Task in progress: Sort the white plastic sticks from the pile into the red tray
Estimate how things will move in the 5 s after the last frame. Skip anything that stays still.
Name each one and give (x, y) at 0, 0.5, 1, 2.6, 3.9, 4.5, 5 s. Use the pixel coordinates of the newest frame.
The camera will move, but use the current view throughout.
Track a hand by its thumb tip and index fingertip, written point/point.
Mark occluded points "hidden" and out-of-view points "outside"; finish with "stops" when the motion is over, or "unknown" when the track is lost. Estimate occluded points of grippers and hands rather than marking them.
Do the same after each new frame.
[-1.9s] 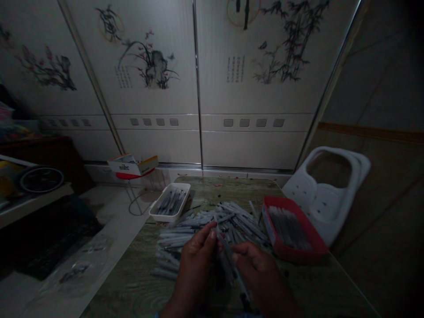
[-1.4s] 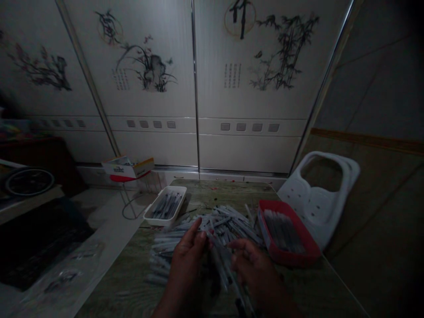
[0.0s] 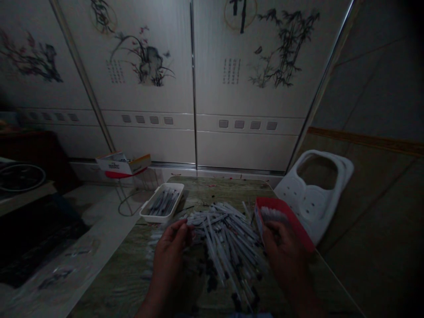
left hand: (188, 225)/(186, 221) (153, 222)/(150, 216) (176, 242)/(175, 239) (242, 289)/(238, 289) (214, 240)/(216, 250) (214, 238)/(209, 243) (203, 229)/(202, 234)
right hand: (265, 228)/(263, 226) (239, 243)/(237, 245) (238, 246)/(236, 245) unknown

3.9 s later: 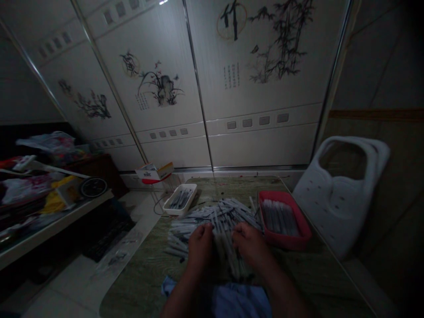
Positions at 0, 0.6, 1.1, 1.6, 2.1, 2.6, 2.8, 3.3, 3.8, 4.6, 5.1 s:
translucent white pen barrel: hidden hidden (204, 226) (189, 223) (192, 224) (210, 228) (212, 229) (217, 230) (206, 224) stops
thin black ink refill: (229, 223) (234, 219) (225, 226) (218, 232) (220, 231) hidden hidden hidden hidden hidden hidden
left hand: (212, 224)/(215, 233) (217, 225)/(213, 229) (203, 216)/(205, 221) (193, 222)/(191, 223) (197, 223)/(196, 225) (213, 228)/(210, 229) (213, 228)/(211, 228) (214, 228)/(215, 228) (206, 224)/(205, 224) stops
right hand: (233, 233)/(232, 236) (237, 226)/(235, 230) (234, 232)/(232, 234) (233, 237)/(233, 242) (235, 236)/(235, 241) (230, 230)/(231, 230) (227, 229)/(229, 230) (226, 231)/(231, 235) (232, 262)/(229, 262) (236, 268)/(231, 266) (226, 238)/(225, 237)

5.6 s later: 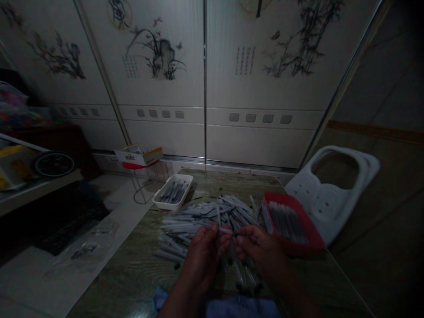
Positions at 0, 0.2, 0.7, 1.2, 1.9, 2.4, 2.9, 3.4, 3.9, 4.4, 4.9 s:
translucent white pen barrel: (219, 230) (220, 229) (221, 231) (222, 230) (224, 230) (225, 232) (225, 232) (225, 231) (226, 232) (227, 233) (231, 228)
left hand: (218, 227)/(217, 228) (219, 228)/(218, 228) (220, 228)/(219, 229) (222, 228)/(220, 228) (222, 227)/(222, 228) (223, 228)/(223, 229) (223, 228)/(223, 228) (223, 228)/(223, 228) (222, 227)/(224, 229) (225, 232)/(227, 230) (227, 232)/(229, 229)
right hand: (238, 236)/(238, 237) (238, 236)/(238, 236) (237, 237)/(237, 237) (236, 235)/(236, 236) (238, 231)/(238, 241) (241, 230)/(240, 247) (242, 229)/(241, 246) (239, 232)/(238, 245) (242, 229)/(242, 250) (243, 229)/(244, 247) (247, 226)/(246, 242)

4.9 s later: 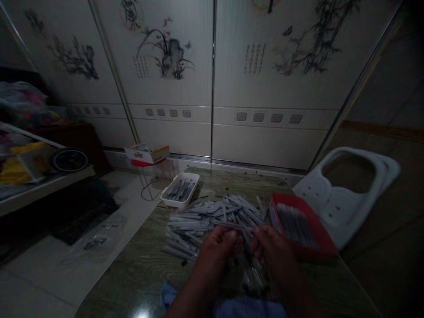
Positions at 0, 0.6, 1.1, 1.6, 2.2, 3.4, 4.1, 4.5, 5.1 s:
translucent white pen barrel: (238, 227) (264, 222) (269, 219) (269, 217) (269, 217) (235, 227) (231, 233) stops
left hand: (235, 232)/(236, 229) (206, 220)/(204, 217) (202, 243)/(203, 245) (211, 247)/(207, 246) (216, 254)/(219, 251) (209, 220)/(207, 221) (213, 222)/(213, 220) (218, 223)/(218, 220) (217, 223)/(217, 219)
right hand: (256, 227)/(254, 242) (266, 224)/(265, 236) (267, 223)/(266, 235) (267, 223)/(266, 236) (266, 223)/(266, 236) (256, 228)/(255, 238) (243, 238)/(239, 240) (240, 241)/(235, 243) (239, 241)/(235, 243)

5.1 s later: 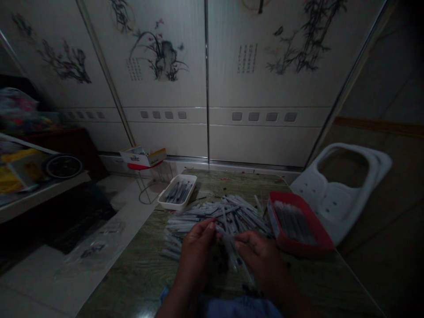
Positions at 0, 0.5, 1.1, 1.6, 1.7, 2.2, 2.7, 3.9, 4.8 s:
translucent white pen barrel: (229, 237) (276, 214) hidden hidden hidden hidden hidden hidden hidden
left hand: (214, 224)/(214, 220) (209, 219)/(204, 212) (204, 219)/(202, 215) (180, 215)/(177, 211) (174, 214)/(170, 211) (201, 237)/(205, 233) (206, 242)/(209, 241) (211, 230)/(216, 224) (214, 234)/(221, 227)
right hand: (236, 241)/(233, 244) (276, 221)/(270, 216) (289, 228)/(287, 219) (286, 222)/(285, 214) (279, 222)/(276, 215) (250, 237)/(246, 237) (255, 253)/(256, 258) (253, 254)/(254, 261) (254, 251)/(252, 249)

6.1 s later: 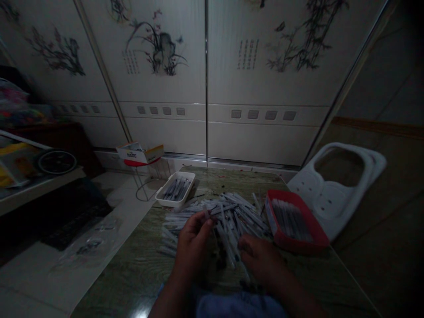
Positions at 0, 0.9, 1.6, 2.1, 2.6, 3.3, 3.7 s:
translucent white pen barrel: (207, 216) (239, 229) (241, 237) (240, 238) stops
left hand: (211, 220)/(211, 215) (232, 238)/(236, 235) (239, 248)/(245, 247) (239, 250)/(246, 247) (239, 251)/(245, 249) stops
right hand: (246, 255)/(241, 254) (251, 226)/(245, 227) (249, 230)/(242, 229) (247, 233)/(242, 231) unknown

